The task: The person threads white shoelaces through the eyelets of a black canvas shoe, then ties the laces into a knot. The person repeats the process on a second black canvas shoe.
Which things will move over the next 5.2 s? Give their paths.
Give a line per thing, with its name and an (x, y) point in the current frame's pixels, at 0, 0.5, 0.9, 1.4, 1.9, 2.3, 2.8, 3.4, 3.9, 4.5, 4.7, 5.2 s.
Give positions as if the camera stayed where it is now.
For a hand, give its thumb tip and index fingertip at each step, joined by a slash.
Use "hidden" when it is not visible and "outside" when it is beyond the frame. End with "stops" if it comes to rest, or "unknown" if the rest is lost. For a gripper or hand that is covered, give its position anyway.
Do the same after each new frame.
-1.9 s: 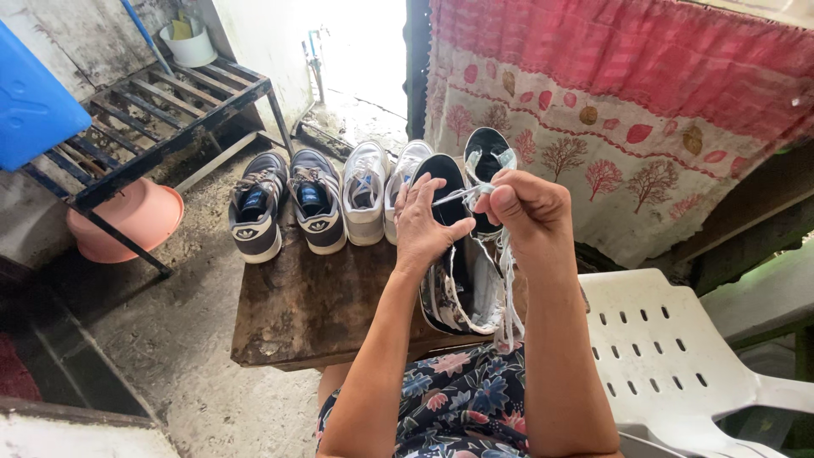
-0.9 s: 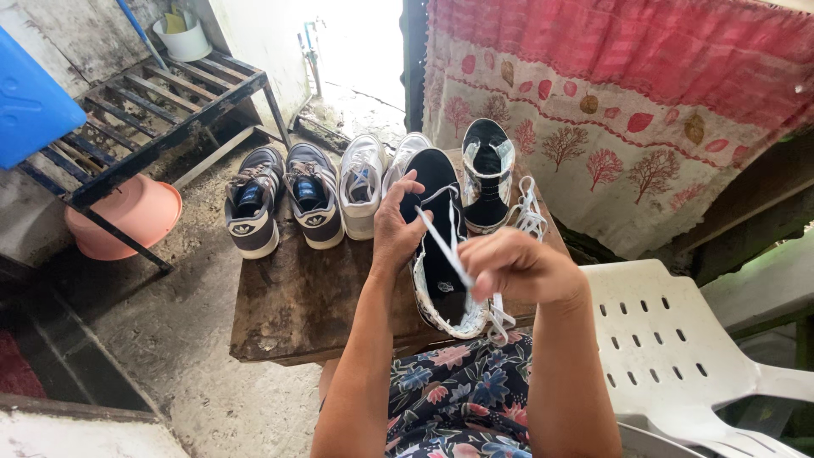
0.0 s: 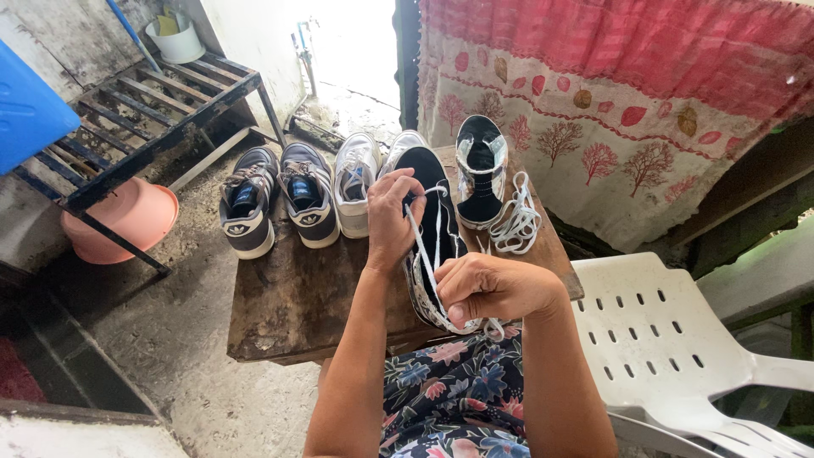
white shoelace: (426, 254) (426, 254) (421, 256) (414, 260) (407, 262) (409, 262) (409, 258) (441, 221) (417, 232) (419, 233) (421, 233) (423, 246)
left hand: (422, 198)/(420, 193) (426, 216)/(419, 208) (414, 202)/(399, 203) (398, 200)/(395, 209) (393, 203)/(392, 210) (423, 216)/(390, 203) (402, 215)/(383, 209) (408, 222)/(432, 197) (425, 191)/(424, 189) (436, 201)/(421, 200) (434, 205)/(422, 201) (418, 219)/(380, 190)
right hand: (452, 335)/(474, 320) (457, 330)/(473, 322) (453, 327)/(469, 320) (441, 324)/(459, 318) (443, 330)/(452, 326) (442, 334)/(448, 332) (427, 329)/(450, 323) (467, 227)/(469, 233) (419, 252)/(426, 256) (426, 253)/(437, 261) (430, 250)/(440, 258) (406, 324)/(421, 319)

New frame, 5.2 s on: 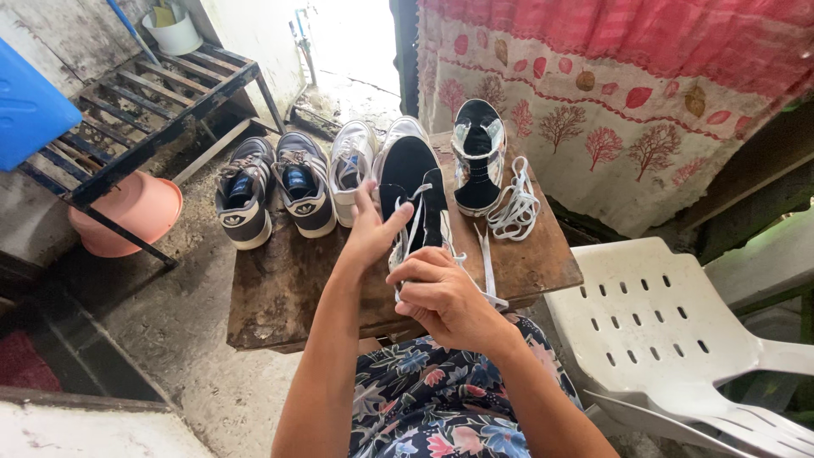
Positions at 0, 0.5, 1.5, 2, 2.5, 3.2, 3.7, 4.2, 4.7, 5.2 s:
black canvas high-top shoe: (420, 219) (417, 223) (424, 210) (425, 212) (426, 213) (428, 207) (432, 210) (435, 209) (429, 207) (413, 217)
white shoelace: (412, 232) (437, 232) (413, 236) (412, 236) (412, 234) (417, 237) (422, 239) (427, 238) (415, 215) (399, 220)
left hand: (412, 206)/(374, 177) (401, 225)/(371, 196) (394, 219)/(359, 171) (395, 223)/(357, 173) (397, 225)/(355, 175) (403, 221)/(364, 173) (412, 227)/(374, 168) (412, 225)/(382, 167) (397, 213)/(366, 168) (389, 212)/(368, 182)
right hand: (395, 310)/(410, 305) (493, 233)/(465, 260) (415, 276)/(431, 290) (416, 275)/(422, 282) (415, 272)/(418, 279) (419, 293)/(429, 285) (425, 200)/(427, 190) (434, 193)/(439, 192) (436, 176)/(449, 164) (397, 192)/(390, 174)

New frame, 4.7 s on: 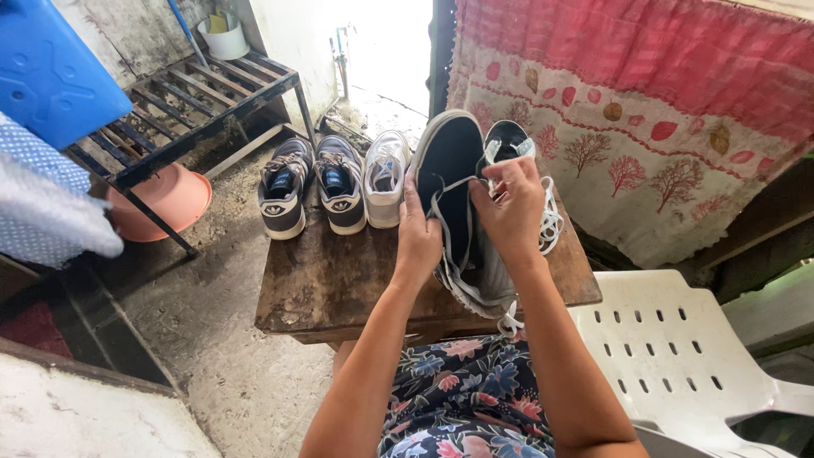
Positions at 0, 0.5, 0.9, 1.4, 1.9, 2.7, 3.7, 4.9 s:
black canvas high-top shoe: (460, 214) (444, 223) (449, 228) stops
white shoelace: (450, 219) (432, 224) (435, 219) (454, 220) (452, 221) (444, 226) (439, 215) (439, 248)
left hand: (429, 217)/(404, 172) (421, 216)/(401, 188) (422, 218)/(401, 194) (423, 221)/(396, 190) (423, 222)/(429, 185) (415, 221)/(413, 185) (420, 217)/(430, 205) (433, 204)/(422, 200)
right hand: (473, 184)/(486, 174) (432, 197)/(428, 179) (441, 186)/(449, 191) (457, 183)/(447, 158) (438, 193)/(442, 189) (439, 191)/(437, 171) (434, 193)/(437, 189) (437, 192)/(439, 190)

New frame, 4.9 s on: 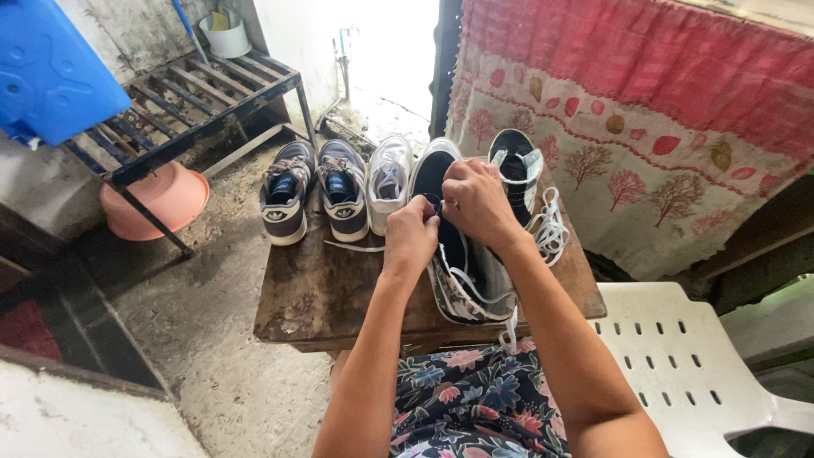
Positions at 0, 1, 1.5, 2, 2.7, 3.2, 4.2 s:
white shoelace: (448, 261) (441, 256) (463, 193) (464, 203) (450, 218) (444, 213) (437, 225)
left hand: (442, 215)/(431, 211) (422, 218)/(419, 220) (426, 219)/(426, 220) (436, 219)/(422, 205) (442, 201)/(440, 198) (428, 201)/(430, 196) (425, 202)/(418, 207)
right hand: (448, 203)/(449, 201) (435, 211)/(435, 201) (503, 167)/(499, 168) (501, 160)/(505, 161) (459, 161)/(463, 161) (446, 186)/(459, 180) (442, 215)/(441, 204)

